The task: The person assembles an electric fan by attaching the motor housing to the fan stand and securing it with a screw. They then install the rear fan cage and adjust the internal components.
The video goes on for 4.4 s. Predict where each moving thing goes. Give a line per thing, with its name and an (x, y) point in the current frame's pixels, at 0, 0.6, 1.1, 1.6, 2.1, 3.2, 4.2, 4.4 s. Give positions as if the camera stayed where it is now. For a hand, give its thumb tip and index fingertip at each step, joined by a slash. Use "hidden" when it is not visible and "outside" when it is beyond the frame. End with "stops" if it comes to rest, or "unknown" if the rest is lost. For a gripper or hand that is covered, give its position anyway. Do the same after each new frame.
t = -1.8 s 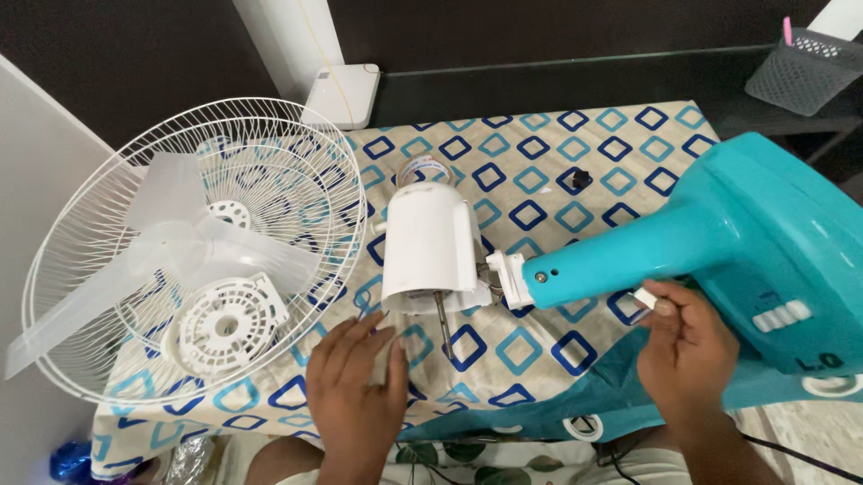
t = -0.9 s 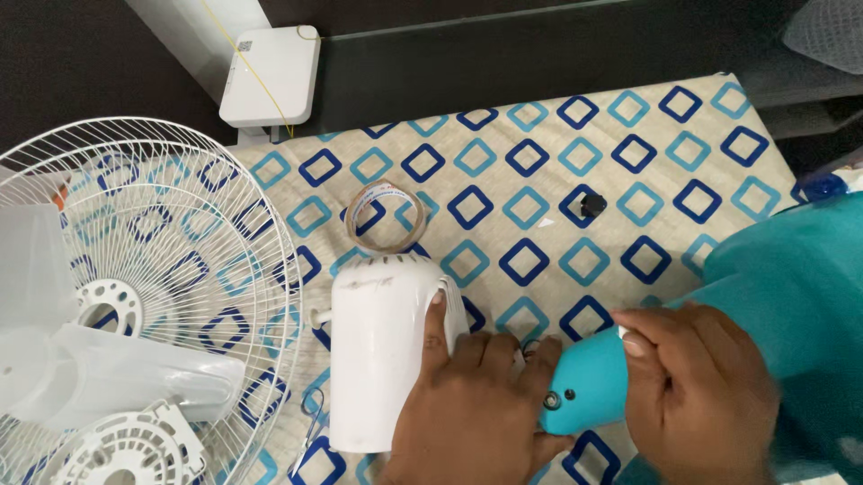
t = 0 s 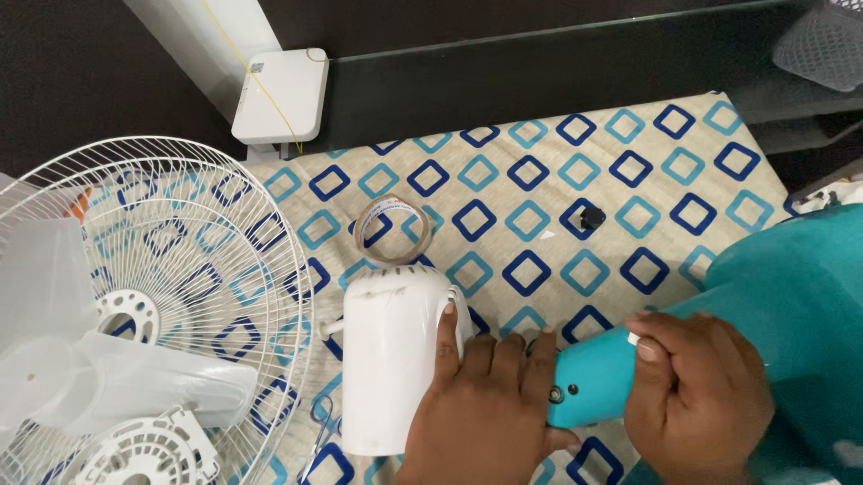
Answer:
white wing-knob screw: (634, 338) (575, 428) (573, 455) (560, 455) (556, 461) (570, 448) stops
small blue-handled scissors: (322, 428) (322, 428) (322, 428) (319, 438) outside (663, 406) (633, 391) (620, 397)
left hand: (568, 454)/(544, 334) outside (312, 459)/(312, 450) (312, 449)/(298, 458) outside outside/(524, 452) (559, 449)/(542, 353) (559, 454)/(542, 357)
right hand: (641, 330)/(638, 322) (577, 453)/(589, 435) (557, 471)/(565, 450) (546, 478)/(556, 452) (577, 459)/(584, 439) (680, 410)/(652, 385) (640, 404)/(639, 386) (633, 413)/(622, 393)

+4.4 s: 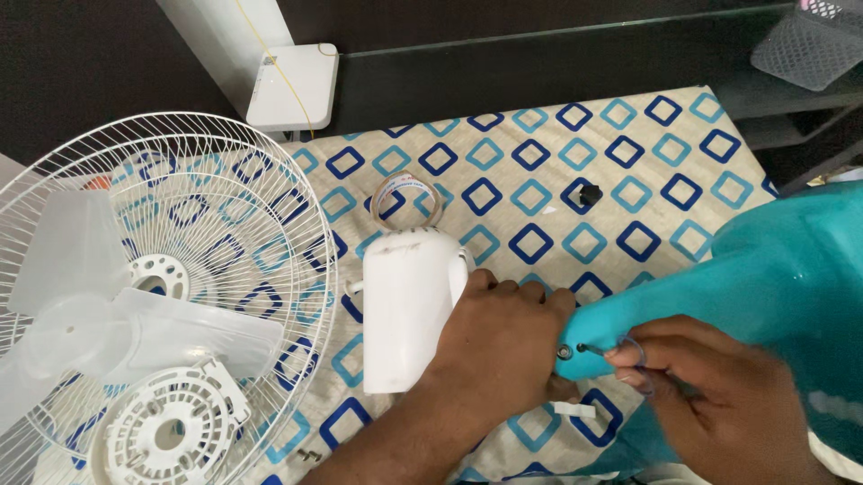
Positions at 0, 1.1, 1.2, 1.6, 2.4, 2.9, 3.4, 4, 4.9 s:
small blue-handled scissors: (624, 360) (625, 359) (625, 359) (620, 353) (595, 344) (605, 351) (627, 351) (629, 417) hidden
left hand: (570, 412)/(552, 324) (577, 419)/(559, 330) (576, 418)/(559, 329) (576, 420)/(552, 335) (571, 416)/(553, 332) (569, 415)/(551, 335) (574, 419)/(551, 342) (616, 466)/(632, 409) (331, 406)/(332, 363)
right hand: (636, 376)/(625, 358) (617, 365)/(618, 355) (616, 363)/(622, 354) (608, 355)/(609, 341) (593, 360)/(601, 348) (609, 357)/(606, 352) (621, 353)/(621, 345) (635, 390)/(618, 394) (571, 389)/(570, 311)

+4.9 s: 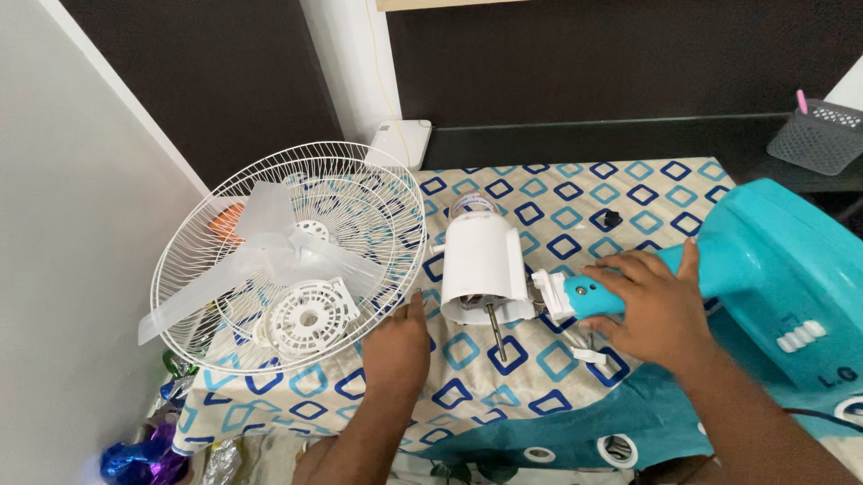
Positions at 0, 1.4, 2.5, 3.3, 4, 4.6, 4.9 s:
white wing-knob screw: (588, 356) (624, 270) (595, 272) stops
left hand: (410, 324)/(414, 295) (566, 302)/(561, 265) (540, 307)/(541, 261) stops
right hand: (586, 331)/(587, 272) (634, 273)/(643, 263) (618, 287)/(593, 267) (598, 281)/(583, 261) (590, 287)/(574, 267) (600, 257)/(608, 257) (605, 283)/(581, 257)

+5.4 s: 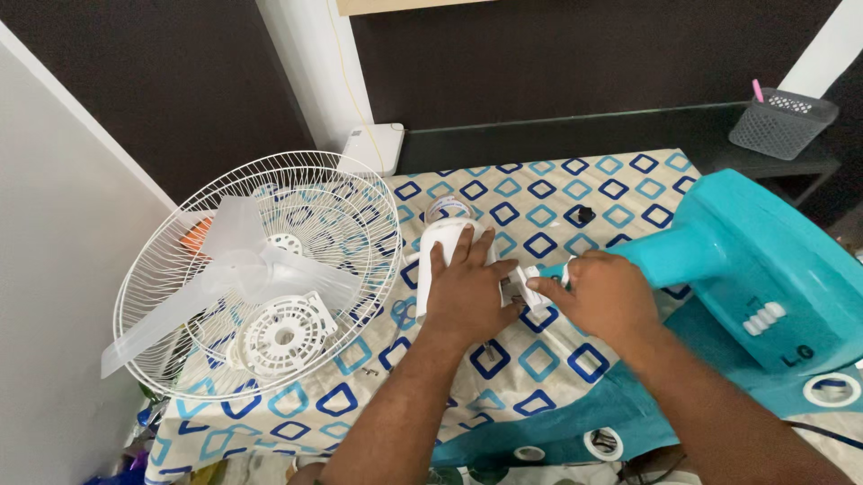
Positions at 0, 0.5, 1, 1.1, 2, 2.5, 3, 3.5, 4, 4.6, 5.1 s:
right hand: (538, 290)/(580, 298) (549, 288)/(575, 271) (573, 270)/(553, 248) (577, 282)/(553, 262) (576, 250)/(576, 243) (548, 285)/(559, 267) (574, 273)/(569, 245) (567, 291)/(557, 271) (544, 275)/(575, 266) (555, 286)/(562, 269) (575, 271)/(565, 238)

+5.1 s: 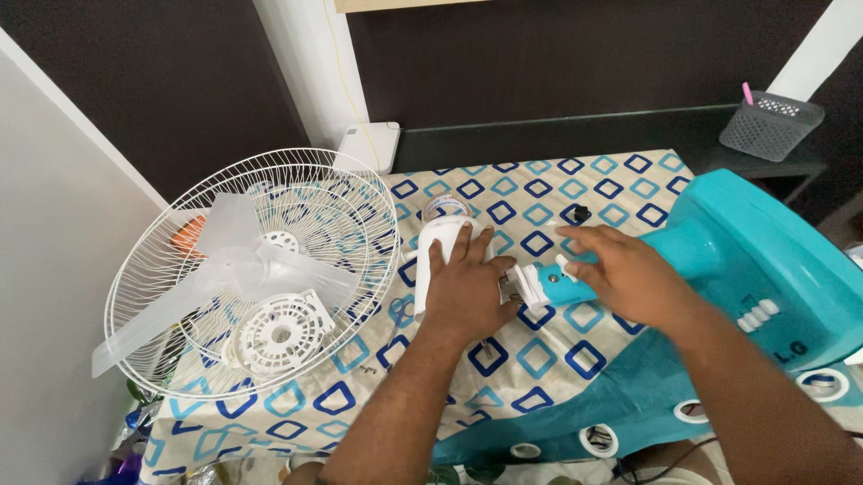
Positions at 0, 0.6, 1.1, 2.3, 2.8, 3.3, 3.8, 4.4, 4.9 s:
round white slotted motor cover: (282, 335) (282, 335) (282, 335) (295, 317) (271, 319) (482, 389) (534, 337) (524, 365) (530, 353)
left hand: (514, 309)/(511, 264) (513, 307)/(509, 263) (511, 311)/(509, 264) (310, 336)/(280, 286) (257, 307)/(231, 279) (442, 374)/(456, 358) (494, 372)/(448, 289) (495, 353)/(454, 283) (484, 346)/(449, 282)
right hand: (572, 268)/(562, 236) (544, 266)/(561, 263) (570, 283)/(535, 265) (501, 380)/(500, 361) (507, 377)/(506, 356) (512, 412)/(519, 346) (567, 337)/(556, 331) (550, 356)/(538, 328) (567, 382)/(573, 370)

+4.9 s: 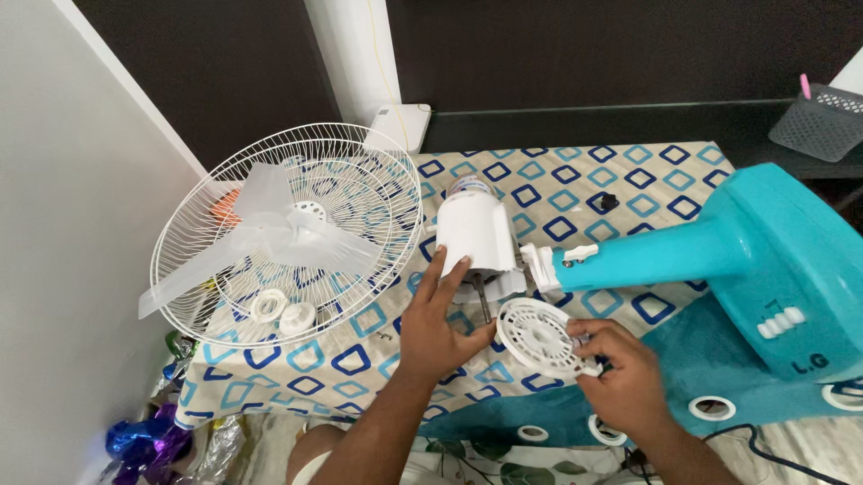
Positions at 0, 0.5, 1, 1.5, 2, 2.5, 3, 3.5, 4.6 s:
round white slotted motor cover: (542, 337) (535, 344) (536, 346) (541, 327) (551, 334) (491, 301) (488, 289) (496, 275) (503, 275)
teal fan stand with white motor housing: (654, 255) (654, 255) (654, 255) (654, 255) (654, 255) (654, 255) (654, 255) (674, 254) (674, 246)
left hand: (497, 325)/(467, 260) (501, 328)/(466, 261) (493, 332)/(462, 260) (504, 335)/(463, 261) (498, 340)/(461, 261) (485, 311)/(444, 250) (478, 292)/(446, 246) (482, 268)/(451, 230) (494, 280)/(471, 244)
right hand: (578, 369)/(585, 356) (539, 382)/(570, 332) (551, 367)/(580, 336) (607, 367)/(545, 342) (558, 357)/(555, 357) (508, 320)/(522, 307) (506, 307)/(505, 299) (534, 280)/(521, 266) (533, 273)/(515, 262)

